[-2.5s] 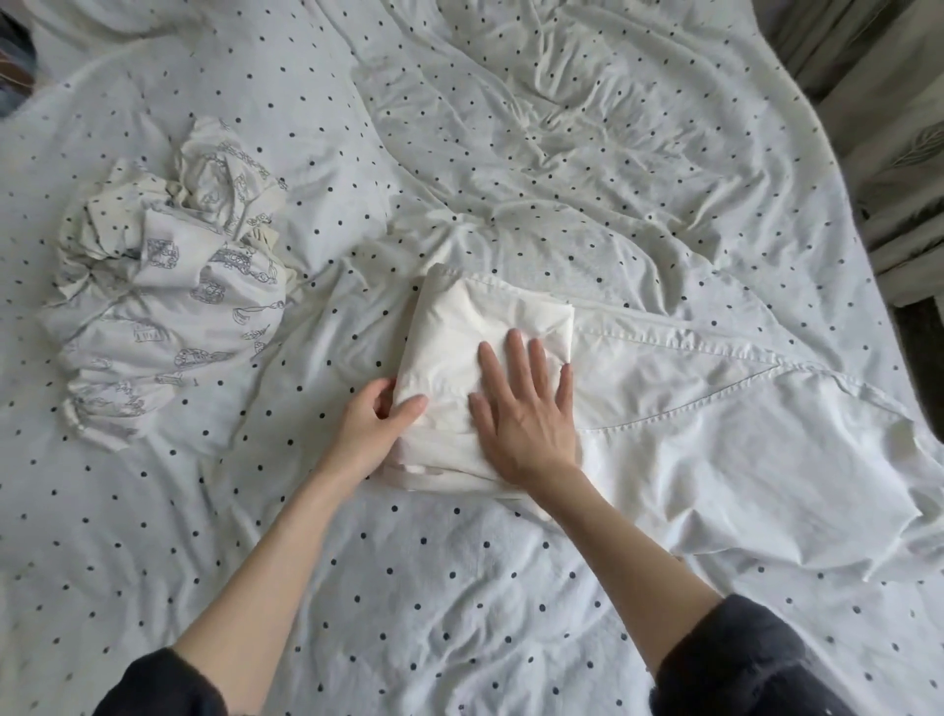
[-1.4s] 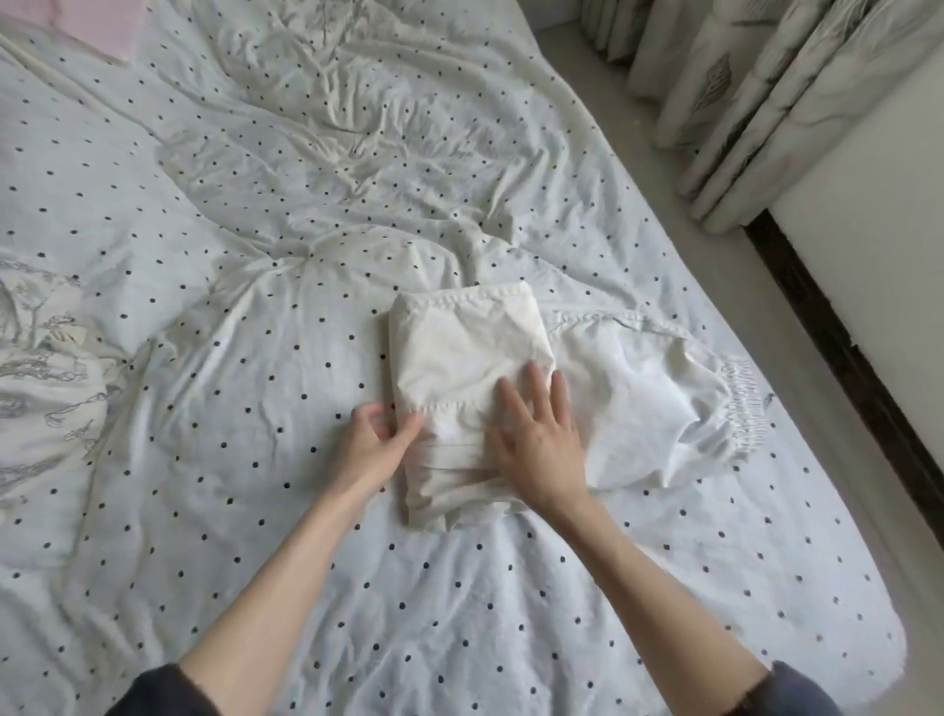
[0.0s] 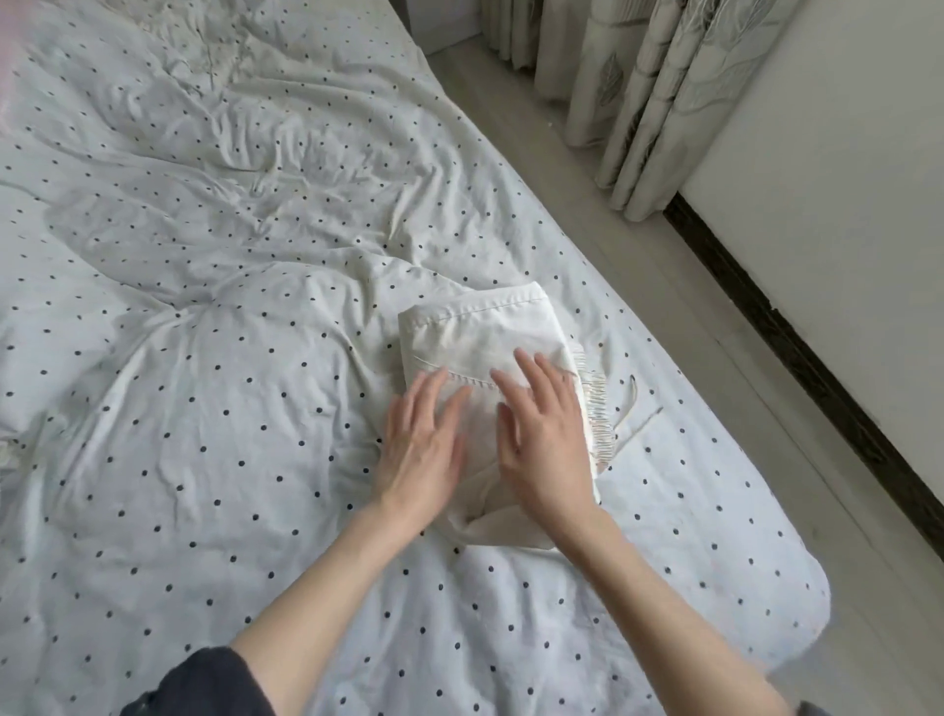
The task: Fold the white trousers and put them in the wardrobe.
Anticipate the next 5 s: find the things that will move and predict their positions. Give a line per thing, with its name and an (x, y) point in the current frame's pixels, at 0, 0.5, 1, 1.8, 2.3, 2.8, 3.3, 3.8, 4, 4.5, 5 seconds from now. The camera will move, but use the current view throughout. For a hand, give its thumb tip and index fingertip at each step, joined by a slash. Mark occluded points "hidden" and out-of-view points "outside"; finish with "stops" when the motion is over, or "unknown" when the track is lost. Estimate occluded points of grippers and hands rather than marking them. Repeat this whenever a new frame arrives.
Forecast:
white trousers: (494, 413) (506, 423) (506, 420) (510, 418) (457, 464) (430, 526) (591, 697) hidden hidden hidden hidden
left hand: (449, 441)/(459, 395) (507, 393)/(500, 350) (506, 390)/(501, 346) (454, 409)/(451, 406) (389, 455)/(387, 450) (350, 517)/(352, 512) (487, 647)/(500, 638) unknown
right hand: (508, 408)/(499, 374) (535, 418)/(545, 385) (530, 413)/(544, 379) (575, 407)/(581, 416) (526, 457)/(537, 460) (496, 542)/(498, 538) outside unknown

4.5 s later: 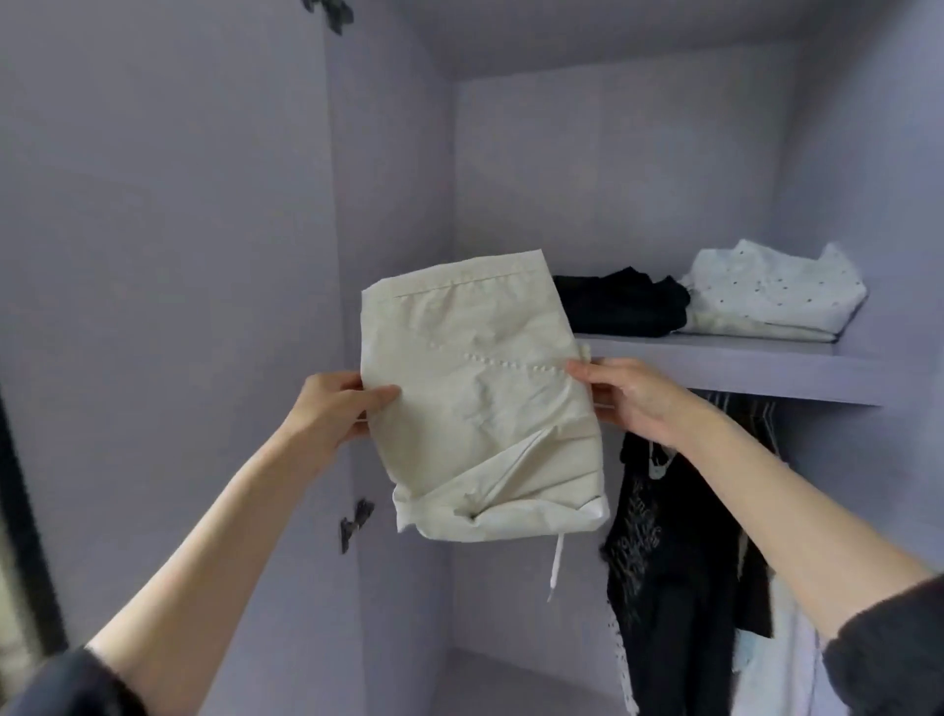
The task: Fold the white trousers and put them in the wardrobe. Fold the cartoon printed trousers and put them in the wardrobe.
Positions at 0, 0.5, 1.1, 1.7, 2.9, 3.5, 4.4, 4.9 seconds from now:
white trousers: (484, 399) (559, 239) (633, 197) (589, 269) (589, 269) hidden hidden hidden
left hand: (398, 390)/(396, 390) (493, 232)/(490, 230) (580, 202)/(575, 204) (588, 254)/(582, 245) (692, 352)/(719, 338) unknown
right hand: (564, 367)/(550, 372) (623, 214)/(620, 225) (677, 166)/(678, 174) (613, 217)/(613, 222) (759, 381)/(763, 372) unknown

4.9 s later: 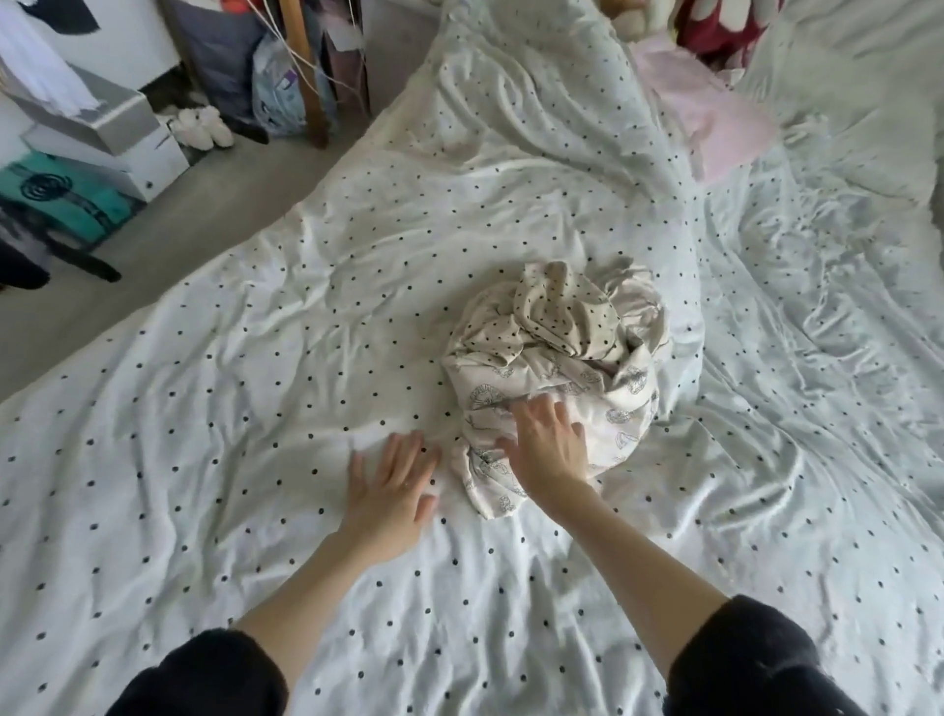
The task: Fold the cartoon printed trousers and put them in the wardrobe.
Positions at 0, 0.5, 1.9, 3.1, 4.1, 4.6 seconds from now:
cartoon printed trousers: (553, 406) (558, 445) outside (825, 674) hidden hidden
left hand: (430, 489)/(433, 444) (510, 432)/(456, 399) outside outside/(749, 702) unknown
right hand: (497, 428)/(508, 396) (580, 492)/(578, 492) outside outside unknown

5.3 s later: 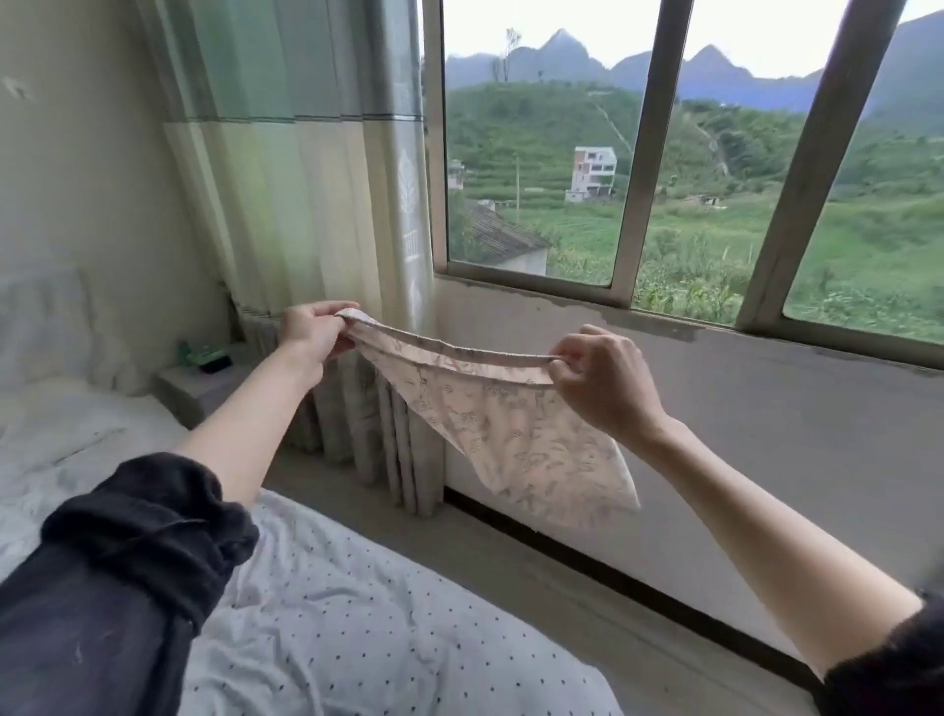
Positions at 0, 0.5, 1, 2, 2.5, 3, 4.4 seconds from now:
cartoon printed trousers: (501, 428) outside outside outside outside outside outside
left hand: (343, 331)/(357, 309) outside outside outside outside (294, 699)/(288, 715) (316, 711)/(302, 705)
right hand: (559, 359)/(546, 362) outside outside (323, 687)/(291, 689) (358, 681)/(375, 679) (411, 618)/(391, 621) (387, 592)/(393, 592)

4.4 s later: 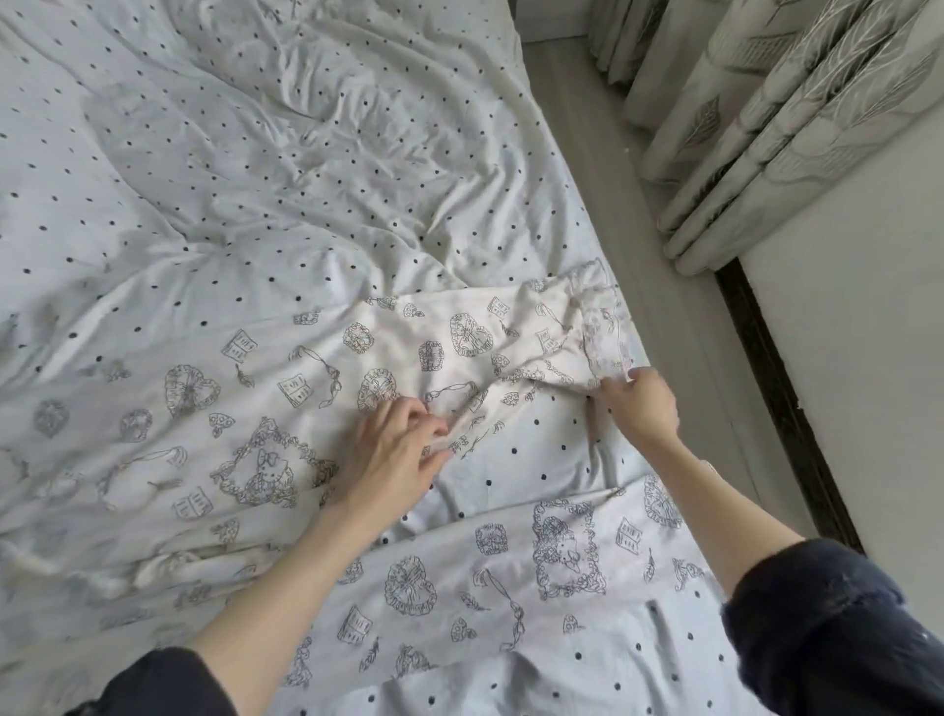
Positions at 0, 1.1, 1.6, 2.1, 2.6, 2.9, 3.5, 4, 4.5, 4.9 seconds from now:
cartoon printed trousers: (258, 509) (280, 526) (285, 535) (278, 535) (280, 545) (277, 549) (284, 528) (287, 534) (290, 533) (266, 552)
left hand: (447, 455)/(438, 430) (459, 544)/(455, 527) (459, 528)/(451, 512) (449, 675)/(447, 676) (419, 618)/(425, 569) (423, 577)/(421, 560) (421, 547)/(442, 508) (460, 659)/(465, 624) (506, 695)/(511, 669) (364, 607)/(398, 576)
right hand: (612, 381)/(618, 382) (703, 513)/(697, 529) (702, 510)/(716, 513) (757, 653)/(772, 673) (715, 559)/(718, 580) (759, 508)/(755, 515) (723, 514)/(732, 508) (724, 533)/(730, 532) (762, 598)/(783, 598) (648, 505)/(660, 455)

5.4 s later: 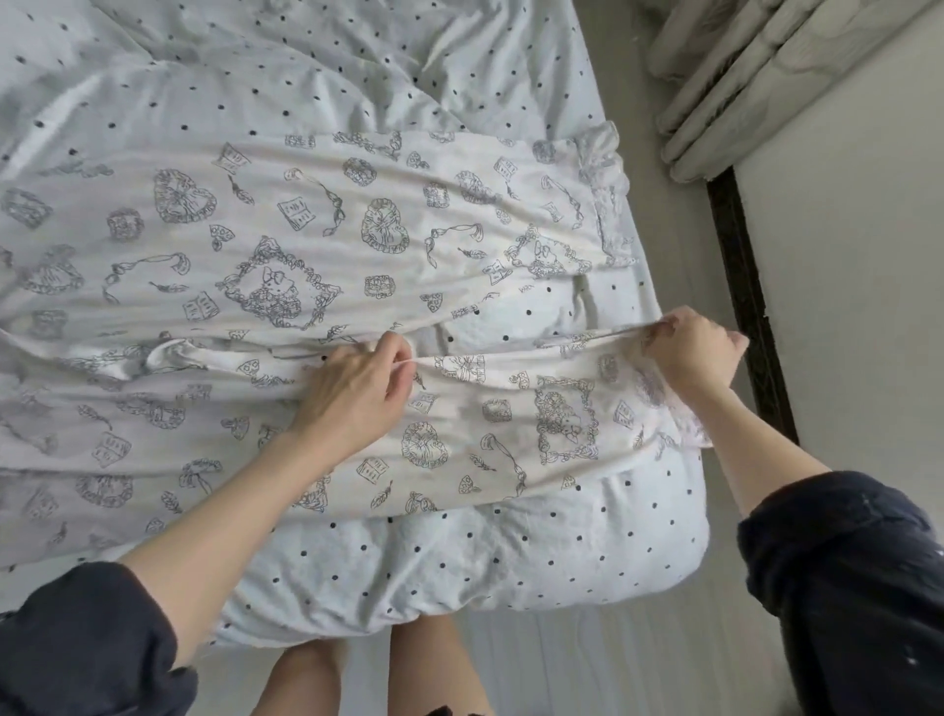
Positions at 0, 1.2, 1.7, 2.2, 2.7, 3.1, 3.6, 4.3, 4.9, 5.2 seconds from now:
cartoon printed trousers: (273, 347) (268, 328) (287, 333) (238, 351) (123, 378) (50, 362) outside (173, 327) (220, 275) (281, 286)
left hand: (409, 361)/(406, 362) (404, 321)/(382, 307) (148, 372)/(136, 334) outside outside outside outside outside (65, 242)/(69, 199) (289, 188)/(301, 163)
right hand: (675, 325)/(666, 330) (609, 291)/(616, 271) (322, 367)/(332, 316) (6, 497)/outside outside outside outside (292, 347)/(311, 348) (294, 181)/(325, 186) (462, 227)/(463, 229)

